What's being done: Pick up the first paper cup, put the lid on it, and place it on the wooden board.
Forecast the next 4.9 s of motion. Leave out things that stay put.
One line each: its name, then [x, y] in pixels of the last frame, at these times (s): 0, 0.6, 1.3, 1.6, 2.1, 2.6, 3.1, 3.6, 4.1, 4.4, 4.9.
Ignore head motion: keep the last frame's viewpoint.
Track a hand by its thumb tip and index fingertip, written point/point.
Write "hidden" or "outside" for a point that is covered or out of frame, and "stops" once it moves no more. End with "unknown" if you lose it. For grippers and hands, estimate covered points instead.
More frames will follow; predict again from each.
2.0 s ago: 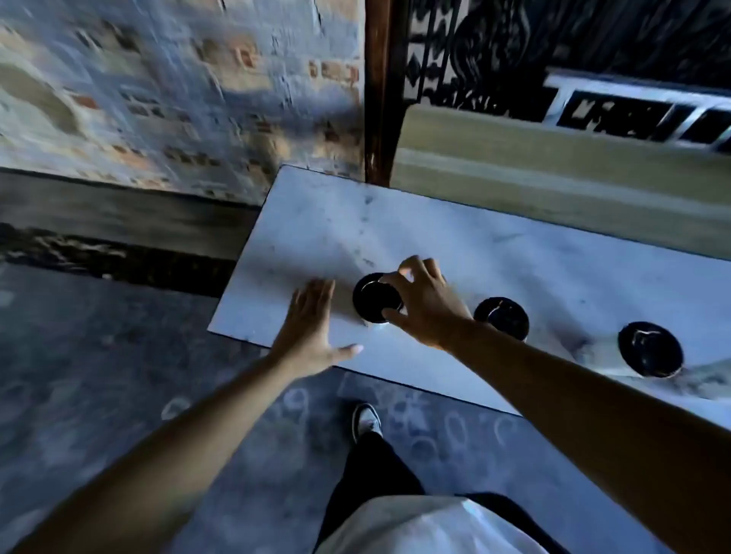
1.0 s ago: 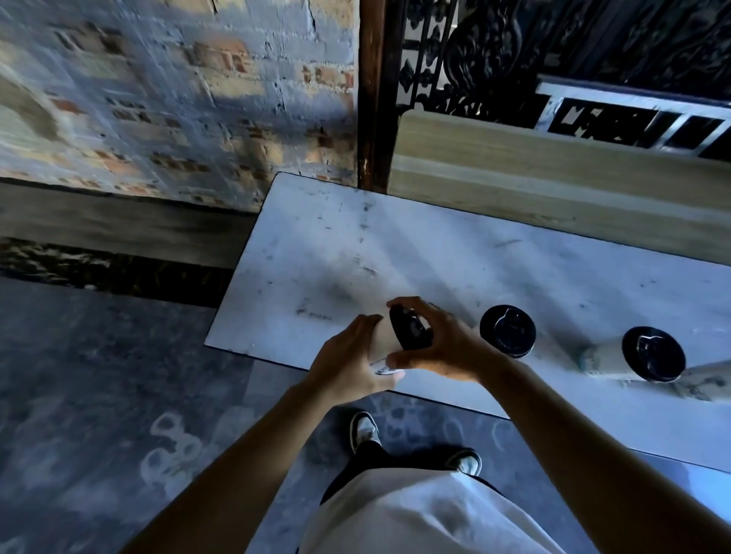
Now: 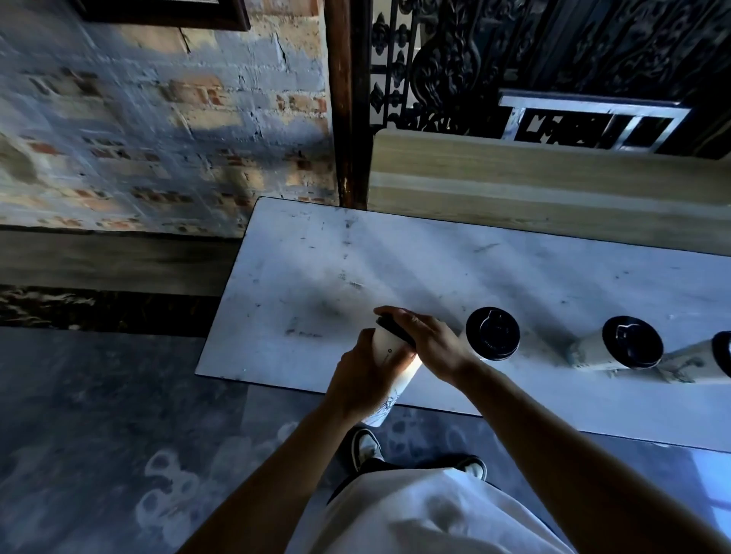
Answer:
white printed paper cup with black lid: [391, 366] [388, 343] [400, 336] [394, 329] [396, 331] [401, 333] [403, 328] [398, 329] [409, 320] [416, 311] [439, 299]
left hand: [412, 344]/[390, 339] [367, 321]/[396, 335] [374, 331]/[376, 323] [367, 334]/[367, 320] [361, 338]/[369, 330] [372, 340]/[376, 329] [385, 335]/[373, 323] [367, 342]/[375, 320] [393, 332]/[381, 322] [398, 330]/[389, 314] [411, 319]/[411, 301]
right hand: [397, 309]/[375, 310] [415, 340]/[396, 344] [411, 334]/[399, 331] [424, 332]/[410, 323] [417, 335]/[406, 330] [426, 345]/[419, 321] [419, 342]/[415, 318] [424, 343]/[418, 318] [422, 336]/[422, 313] [434, 318]/[431, 301] [447, 303]/[438, 277]

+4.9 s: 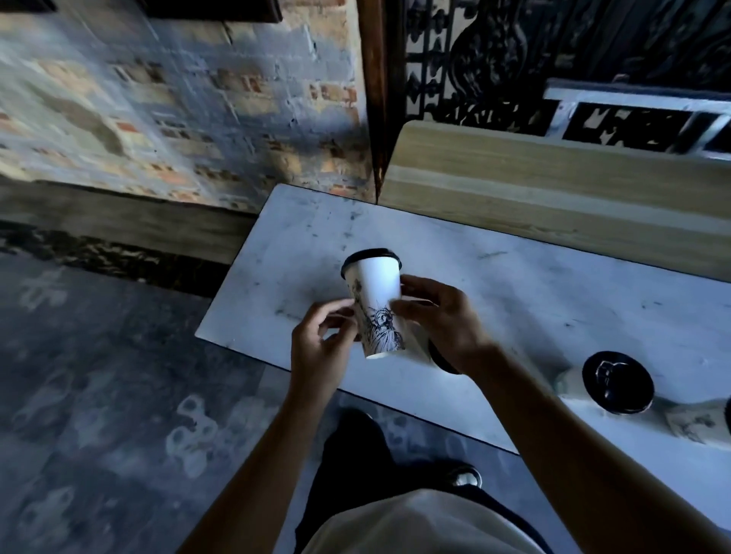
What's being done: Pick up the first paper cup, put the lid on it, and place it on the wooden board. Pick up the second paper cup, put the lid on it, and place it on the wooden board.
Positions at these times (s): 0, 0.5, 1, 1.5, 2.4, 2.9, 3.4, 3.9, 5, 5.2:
white printed paper cup with black lid: [376, 303] [394, 182] [404, 148] stops
white printed paper cup with black lid: [440, 353] [440, 353] [440, 353] [440, 353] [476, 371] [462, 378] [443, 361] [446, 358] [448, 341] [447, 345]
left hand: [354, 318]/[355, 300] [382, 209]/[377, 191] [389, 178]/[389, 159] [379, 212]/[383, 196] [476, 403]/[456, 362] [441, 405]/[432, 369] [450, 339]/[437, 349] [430, 320]/[447, 342] [428, 340]/[428, 326] [423, 342]/[426, 331]
right hand: [391, 307]/[397, 280] [404, 209]/[411, 187] [415, 177]/[417, 156] [437, 198]/[443, 181] [500, 357]/[498, 350] [480, 349]/[455, 349] [485, 317]/[459, 318] [474, 350]/[458, 346] [474, 350]/[462, 330] [465, 354]/[460, 333]

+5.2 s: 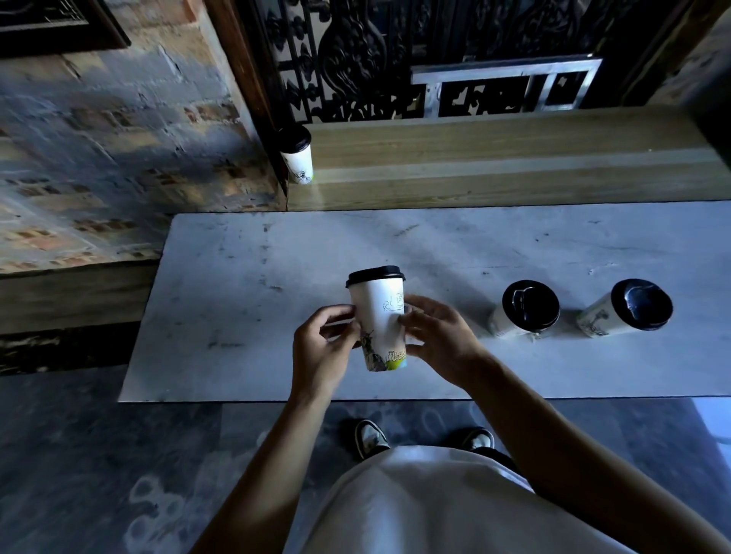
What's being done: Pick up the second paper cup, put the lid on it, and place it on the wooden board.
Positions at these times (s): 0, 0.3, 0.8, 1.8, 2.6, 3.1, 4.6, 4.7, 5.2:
white printed paper cup with black lid: [380, 318] [377, 316] [375, 312] [371, 309] [371, 308] [379, 302] [364, 147] stops
left hand: [358, 322]/[357, 310] [352, 322]/[354, 314] [354, 320]/[350, 306] [345, 318]/[347, 308] [349, 312]/[349, 300] [359, 312]/[359, 300] [360, 184]/[356, 160] [360, 186]/[355, 163] [360, 197]/[345, 174]
right hand: [400, 321]/[391, 304] [393, 320]/[395, 297] [402, 316]/[395, 300] [395, 319]/[387, 298] [398, 324]/[395, 300] [401, 314]/[394, 290] [386, 177]/[378, 156] [386, 177]/[378, 156] [383, 188]/[392, 169]

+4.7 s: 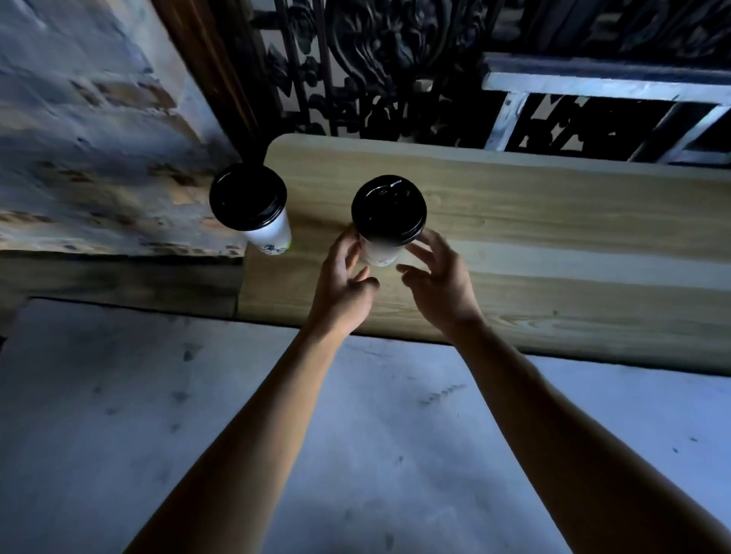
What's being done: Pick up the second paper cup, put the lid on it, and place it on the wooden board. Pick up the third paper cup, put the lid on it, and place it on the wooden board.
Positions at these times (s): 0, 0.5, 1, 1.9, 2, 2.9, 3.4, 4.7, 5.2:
left hand: [369, 294]/[366, 239] [365, 309]/[345, 257] outside/[529, 529] outside outside outside outside outside outside
right hand: [418, 281]/[409, 235] [409, 294]/[429, 253] [686, 542]/[651, 503] outside outside outside outside outside outside

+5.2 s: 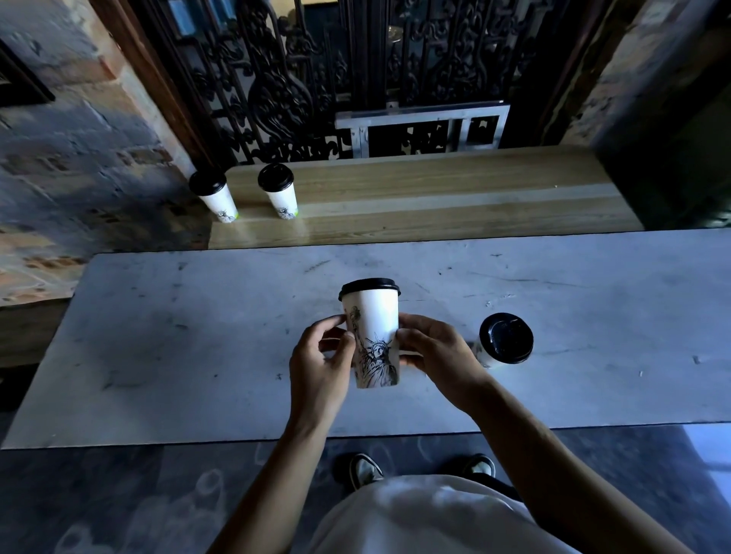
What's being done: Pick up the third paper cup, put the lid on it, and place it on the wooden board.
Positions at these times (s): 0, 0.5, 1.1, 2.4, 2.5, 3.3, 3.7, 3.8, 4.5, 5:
right hand: [400, 333]/[380, 321] [400, 332]/[382, 316] [396, 332]/[384, 317] [400, 329]/[394, 310] stops

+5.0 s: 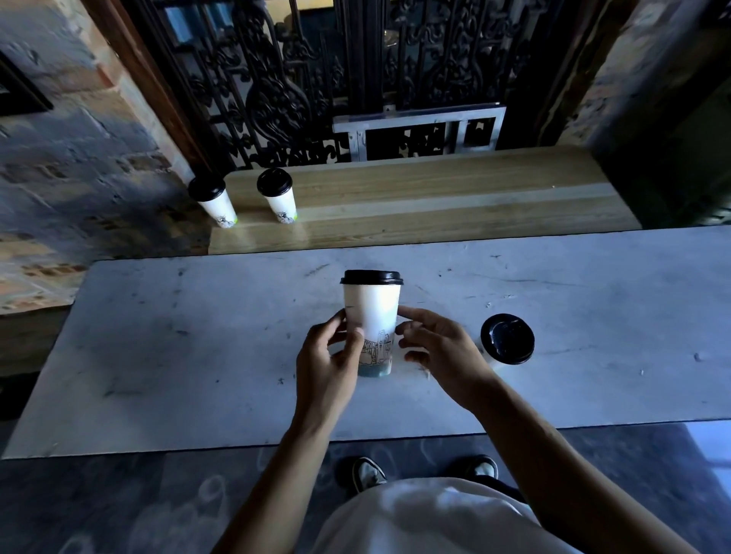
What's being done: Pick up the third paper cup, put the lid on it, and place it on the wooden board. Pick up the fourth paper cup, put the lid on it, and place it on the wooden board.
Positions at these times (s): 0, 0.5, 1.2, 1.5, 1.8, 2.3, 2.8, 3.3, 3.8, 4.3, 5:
white printed paper cup with black lid: [372, 322] [377, 317] [403, 302] [423, 292] [424, 266] [369, 195] [342, 187] stops
white printed paper cup with black lid: [504, 342] [504, 342] [504, 342] [504, 342] [504, 342] [504, 342] [504, 342] [504, 342] [504, 342] [516, 348] [532, 386]
left hand: [355, 330]/[350, 314] [356, 336]/[350, 321] [379, 322]/[375, 311] [399, 315]/[396, 303] [411, 293]/[405, 280] [359, 228]/[356, 208] [338, 212]/[333, 199] [338, 232]/[326, 218] [402, 323]/[414, 303] [521, 377]/[495, 338] [518, 426]/[502, 393]
right hand: [406, 335]/[392, 314] [402, 337]/[396, 312] [423, 326]/[419, 302] [440, 315]/[429, 294] [442, 288]/[428, 266] [384, 214]/[376, 200] [361, 209]/[352, 192] [375, 224]/[380, 206] [483, 261]/[474, 258] [551, 347]/[531, 321] [540, 353]/[515, 362]

